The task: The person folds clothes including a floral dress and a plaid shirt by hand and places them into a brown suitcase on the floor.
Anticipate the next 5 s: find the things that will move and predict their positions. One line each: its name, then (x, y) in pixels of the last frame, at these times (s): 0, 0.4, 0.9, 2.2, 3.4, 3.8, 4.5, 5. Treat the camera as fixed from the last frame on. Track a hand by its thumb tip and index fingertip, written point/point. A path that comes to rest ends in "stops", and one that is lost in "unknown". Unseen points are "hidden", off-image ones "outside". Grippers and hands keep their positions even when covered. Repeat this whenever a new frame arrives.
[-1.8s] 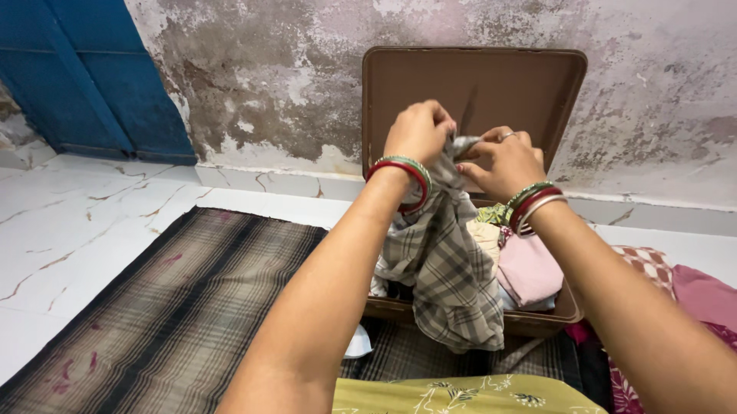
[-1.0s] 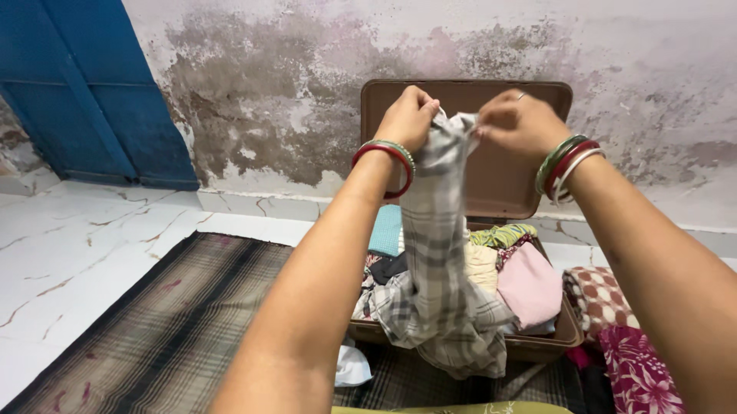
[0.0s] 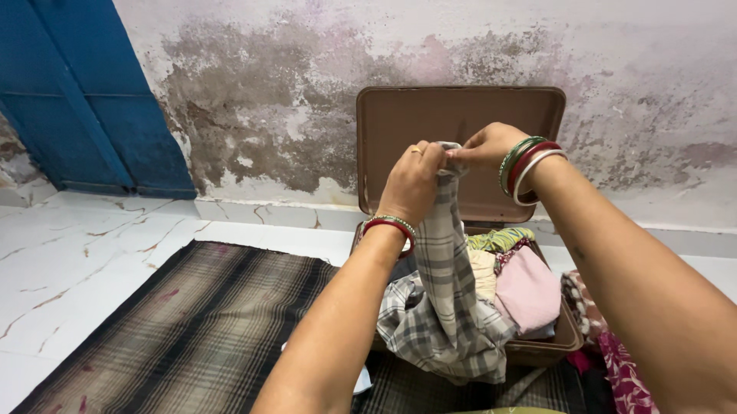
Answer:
grey plaid shirt: (444, 287) (442, 295) (440, 287) (443, 277) (443, 282) (457, 279) (459, 258) (449, 243)
left hand: (434, 165)/(439, 161) (443, 187)/(447, 182) (410, 170)/(407, 172) (419, 162)/(417, 157) (464, 139)/(450, 122) (473, 121)/(469, 125) (463, 130)/(446, 85) (427, 201)/(425, 197)
right hand: (452, 155)/(466, 157) (439, 163)/(442, 160) (467, 149)/(464, 136) (490, 117)/(484, 119) (471, 133)/(466, 138) (482, 122)/(473, 125) (495, 77)/(487, 86) (572, 29)/(566, 34)

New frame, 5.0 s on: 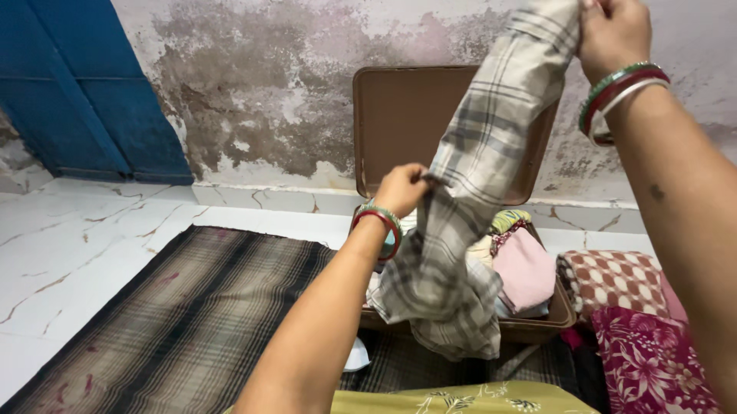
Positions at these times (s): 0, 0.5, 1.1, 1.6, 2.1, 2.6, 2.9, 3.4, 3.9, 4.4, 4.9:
grey plaid shirt: (455, 224) (434, 267) (433, 250) (433, 258) (466, 250) (423, 274) (418, 281) (425, 257) (456, 224) (464, 244) (450, 257)
left hand: (432, 183)/(431, 179) (415, 172)/(426, 168) (380, 143)/(377, 139) (401, 106)/(410, 133) (426, 164)/(410, 142) (385, 206)/(389, 199) (373, 217)/(374, 216) (377, 166)/(378, 162) (352, 140)/(359, 129) (432, 203)/(425, 182) (413, 144)/(417, 140)
right hand: outside/(581, 6) (449, 206)/(439, 153) (448, 229)/(440, 195) (430, 239)/(424, 222) (480, 157)/(492, 157) (421, 288)/(421, 253) (431, 268)/(428, 264) (450, 209)/(449, 207) (505, 108)/(502, 116) (500, 140)/(491, 145) (471, 206)/(481, 149)

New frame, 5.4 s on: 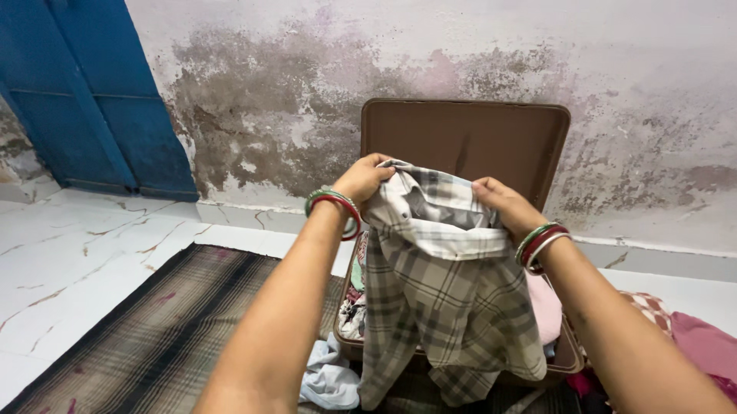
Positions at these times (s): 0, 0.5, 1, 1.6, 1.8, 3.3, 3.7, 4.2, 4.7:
grey plaid shirt: (447, 282) (443, 257) (443, 245) (415, 256) (421, 258) (429, 276) (433, 272) (454, 274) (443, 272)
left hand: (394, 167)/(399, 167) (403, 130)/(400, 113) (393, 140)/(398, 126) (401, 109)/(402, 96) (370, 144)/(366, 129) (431, 184)/(438, 165) (385, 185)/(386, 183) (435, 226)/(413, 218) (388, 186)/(393, 192)
right hand: (469, 195)/(469, 190) (486, 198)/(488, 184) (530, 114)/(526, 125) (460, 213)/(461, 192) (512, 164)/(505, 161) (465, 194)/(454, 181) (514, 177)/(500, 178) (498, 176)/(486, 182) (537, 173)/(524, 176)

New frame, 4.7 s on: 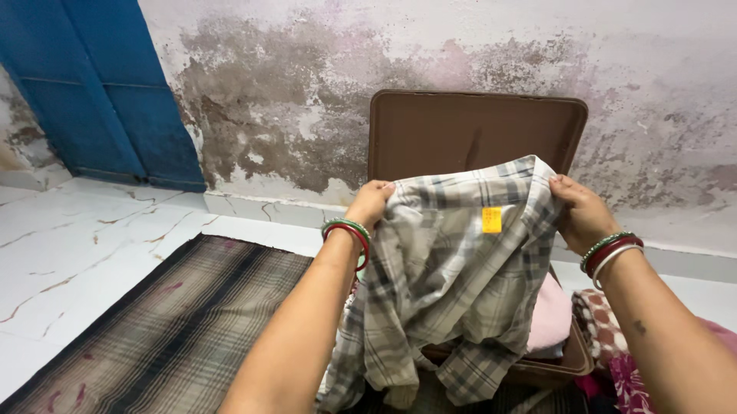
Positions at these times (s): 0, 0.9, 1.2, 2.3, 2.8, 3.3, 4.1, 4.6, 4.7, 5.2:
grey plaid shirt: (449, 276) (438, 284) (435, 284) (431, 287) (432, 285) (433, 290) (437, 295) (445, 292) (453, 293) (456, 279)
left hand: (395, 184)/(399, 190) (412, 172)/(393, 152) (390, 169)/(372, 152) (355, 186)/(365, 180) (360, 186)/(369, 180) (387, 209)/(391, 195) (396, 188)/(395, 180) (426, 197)/(425, 192) (445, 202)/(442, 195) (485, 187)/(464, 139)
right hand: (553, 177)/(539, 178) (521, 212)/(544, 203) (539, 224)/(537, 218) (531, 233)/(524, 220) (567, 209)/(566, 202) (540, 243)/(541, 227) (562, 248)/(480, 231) (498, 225)/(489, 202) (492, 210)/(486, 200) (483, 147)/(492, 124)

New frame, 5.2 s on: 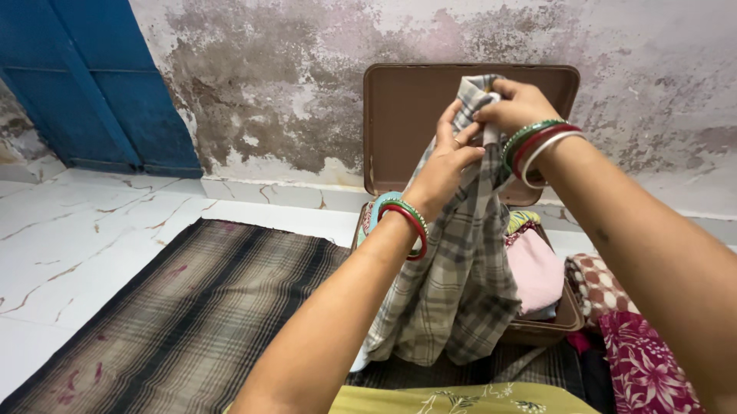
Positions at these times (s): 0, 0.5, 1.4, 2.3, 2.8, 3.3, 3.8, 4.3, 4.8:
grey plaid shirt: (455, 241) (460, 182) (458, 169) (443, 208) (441, 210) (475, 195) (503, 199) (525, 201) (504, 222)
left hand: (482, 148)/(460, 102) (481, 202)/(387, 146) (440, 188)/(425, 177) (389, 177)/(420, 180) (472, 190)/(447, 175) (528, 230)/(495, 175) (492, 175)/(463, 154) (453, 209)/(440, 213) (460, 217)/(473, 218)
right hand: (479, 110)/(487, 88) outside outside (504, 228)/(556, 203) (451, 234)/(463, 203) (467, 229)/(467, 208) (530, 209)/(504, 194) (542, 208)/(520, 192) (522, 228)/(497, 211)

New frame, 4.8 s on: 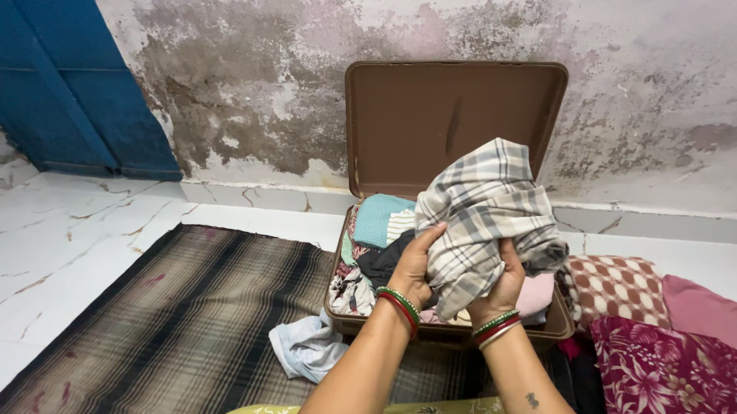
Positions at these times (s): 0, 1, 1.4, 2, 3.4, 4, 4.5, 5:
grey plaid shirt: (489, 228) (450, 249) (507, 259) (544, 266) (677, 329) (693, 381) (643, 329) (679, 304)
left hand: (443, 223)/(457, 223) (403, 233)/(423, 231) (420, 223)/(453, 234) (529, 261)/(513, 248) (671, 310)/(658, 300) (682, 349)/(644, 328) (636, 312)/(583, 294) (668, 292)/(605, 270)
right hand: (508, 233)/(482, 216) (489, 245)/(470, 236) (546, 261)/(528, 251) (594, 302)/(585, 285) (713, 327)/(736, 326) (727, 369)/(727, 359) (671, 319)/(686, 297) (711, 300)/(726, 285)

